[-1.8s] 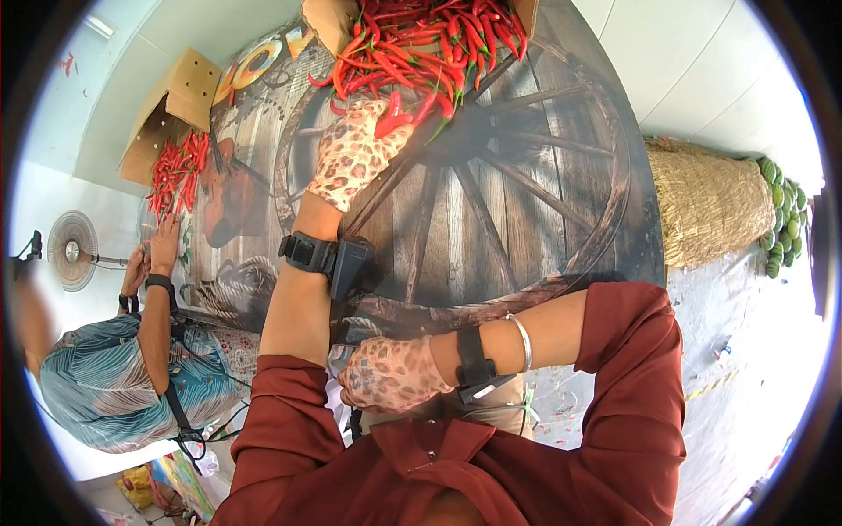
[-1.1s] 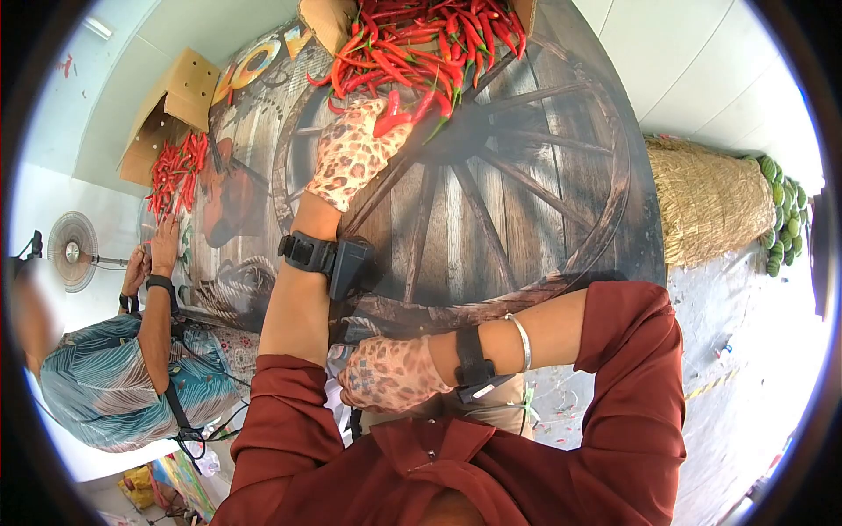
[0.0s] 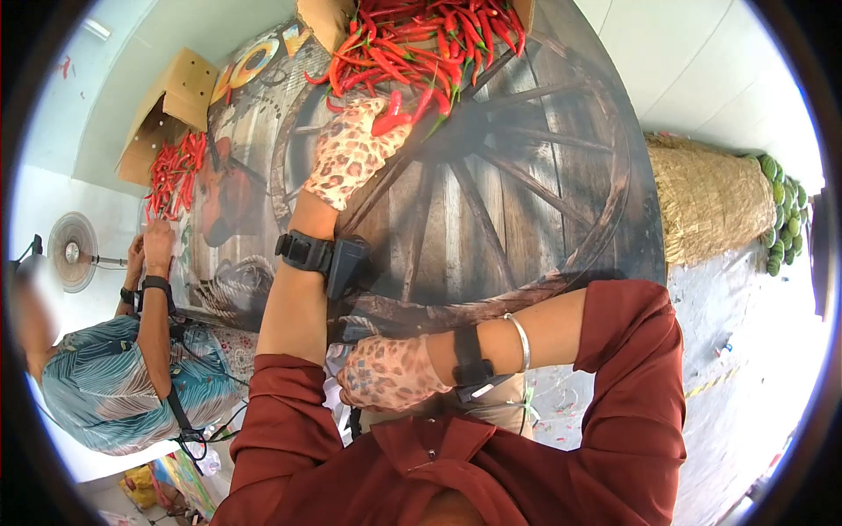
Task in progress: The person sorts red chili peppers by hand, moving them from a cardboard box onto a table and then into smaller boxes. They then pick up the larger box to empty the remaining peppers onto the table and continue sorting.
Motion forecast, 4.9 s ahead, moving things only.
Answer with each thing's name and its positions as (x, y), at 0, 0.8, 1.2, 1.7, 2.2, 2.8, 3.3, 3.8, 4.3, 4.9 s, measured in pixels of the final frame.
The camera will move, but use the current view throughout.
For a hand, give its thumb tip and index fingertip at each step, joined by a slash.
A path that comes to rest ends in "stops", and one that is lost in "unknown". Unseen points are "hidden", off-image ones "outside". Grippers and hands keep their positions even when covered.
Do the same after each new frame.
handful of red chili peppers: (391, 117) (368, 102) (416, 117) (433, 117) (389, 120) (395, 107) stops
left hand: (405, 130)/(387, 107) (387, 112)/(375, 100) (420, 132)/(407, 113) (436, 135)/(426, 107) (389, 140)/(374, 116) (409, 127)/(385, 99) (406, 125)/(386, 106) (405, 124)/(385, 112) stops

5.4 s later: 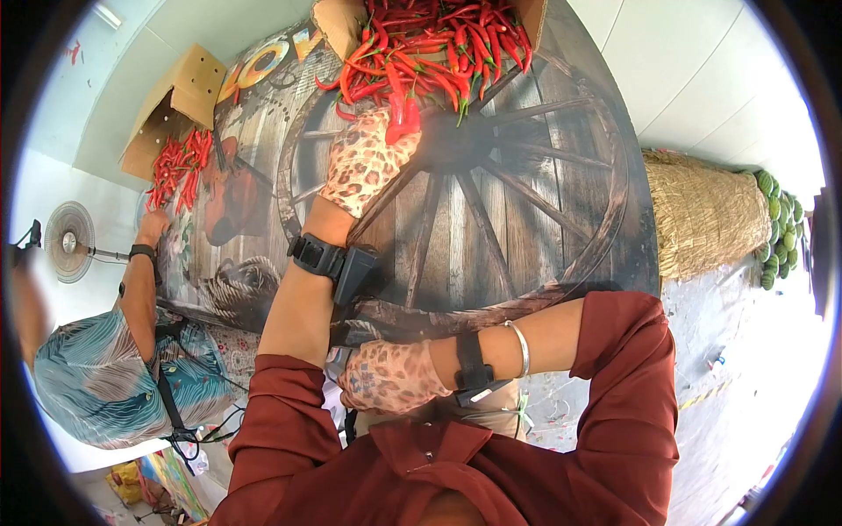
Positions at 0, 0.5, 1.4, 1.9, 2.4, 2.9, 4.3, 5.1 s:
handful of red chili peppers: (401, 118) (402, 117) (402, 118) (403, 118) (403, 118) (402, 118) (383, 106) (447, 114)
left hand: (419, 135)/(396, 126) (418, 135)/(394, 125) (415, 133)/(397, 118) (417, 136)/(393, 123) (415, 134)/(396, 119) (416, 137)/(399, 122) (399, 119)/(386, 107) (439, 154)/(438, 115)
right hand: (358, 376)/(349, 364) (366, 399)/(356, 394) (368, 401)/(354, 398) (368, 403)/(358, 396) (368, 388)/(352, 377) (365, 403)/(357, 395) (417, 143)/(419, 114) (423, 142)/(435, 110)

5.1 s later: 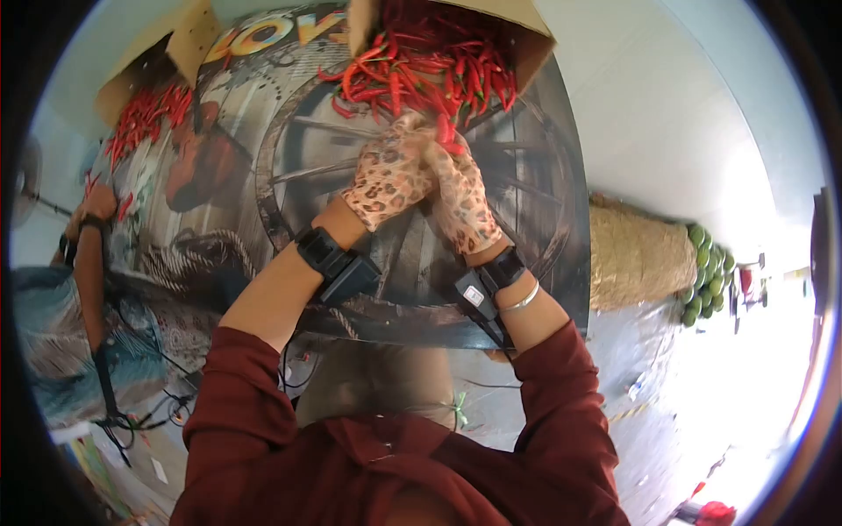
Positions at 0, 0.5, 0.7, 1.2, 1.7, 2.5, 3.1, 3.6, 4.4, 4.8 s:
handful of red chili peppers: (446, 134) (466, 130) (493, 144) (642, 340) (560, 319) hidden hidden hidden hidden hidden
pile of red chili peppers: (424, 82) (424, 82) (424, 82) (424, 82) (424, 82) (424, 82) (424, 82) (424, 94) (445, 137) (454, 141)
left hand: (430, 166)/(437, 133) (365, 192)/(388, 174) (435, 173)/(454, 144) (446, 164)/(451, 139) (448, 163)/(452, 145) (441, 164)/(445, 147) (436, 162)/(443, 149) (434, 163)/(440, 148) (359, 84)/(365, 64) (384, 72)/(377, 54)
right hand: (425, 153)/(432, 127) (452, 139)/(457, 124) (477, 151)/(483, 135) (634, 336)/(643, 329) (553, 316)/(566, 315) (653, 267)/(649, 253) (459, 57)/(481, 29) (451, 89)/(464, 60) (529, 111)/(533, 98) (499, 120)/(509, 99)

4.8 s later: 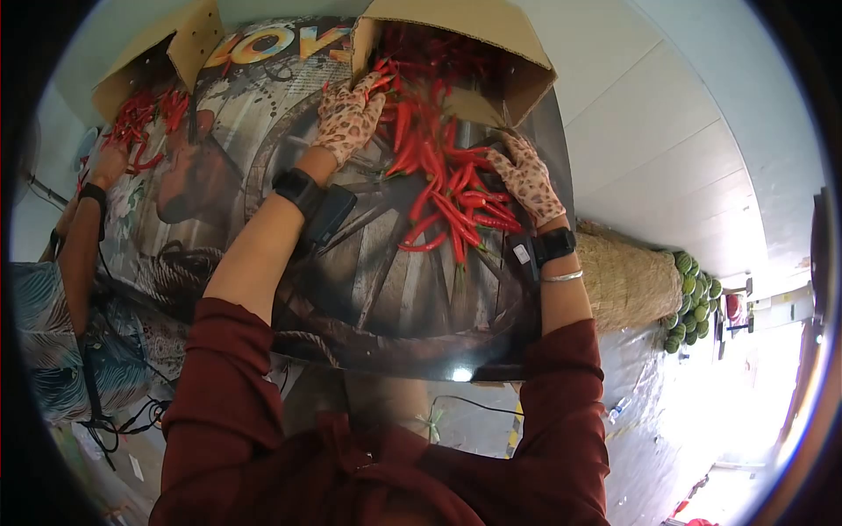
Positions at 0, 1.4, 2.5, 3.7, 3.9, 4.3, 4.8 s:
handful of red chili peppers: hidden (457, 247) (457, 247) (492, 248) (453, 250) (454, 251) (491, 247)
pile of red chili peppers: (445, 174) (421, 181) (416, 188) stops
left hand: (381, 98)/(375, 77) (362, 118)/(360, 100) (368, 142)/(372, 126) (367, 139)/(370, 121) stops
right hand: (492, 155)/(504, 132) (506, 162)/(491, 152) (514, 186)/(505, 177) (494, 263)/(508, 249) (439, 275)/(459, 241) (454, 275)/(471, 242) (495, 264)/(502, 248)

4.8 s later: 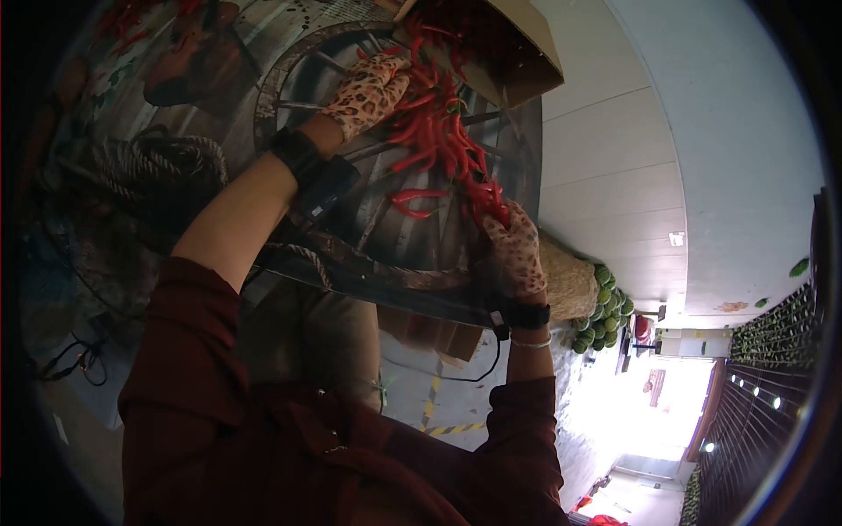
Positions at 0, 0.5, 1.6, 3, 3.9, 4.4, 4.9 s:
handful of red chili peppers: (488, 201) (504, 182) (505, 188) (499, 241) (525, 375) hidden hidden
left hand: (400, 78)/(402, 62) (403, 81)/(404, 62) (402, 81)/(405, 60) (392, 83)/(401, 64) (368, 72)/(386, 58) (409, 88)/(409, 66) (401, 83)/(406, 66)
right hand: (491, 215)/(496, 204) (502, 194)/(510, 177) (494, 204)/(493, 197) (491, 265)/(504, 243) (517, 379)/(517, 373) (451, 323)/(455, 321) (508, 331)/(496, 331)

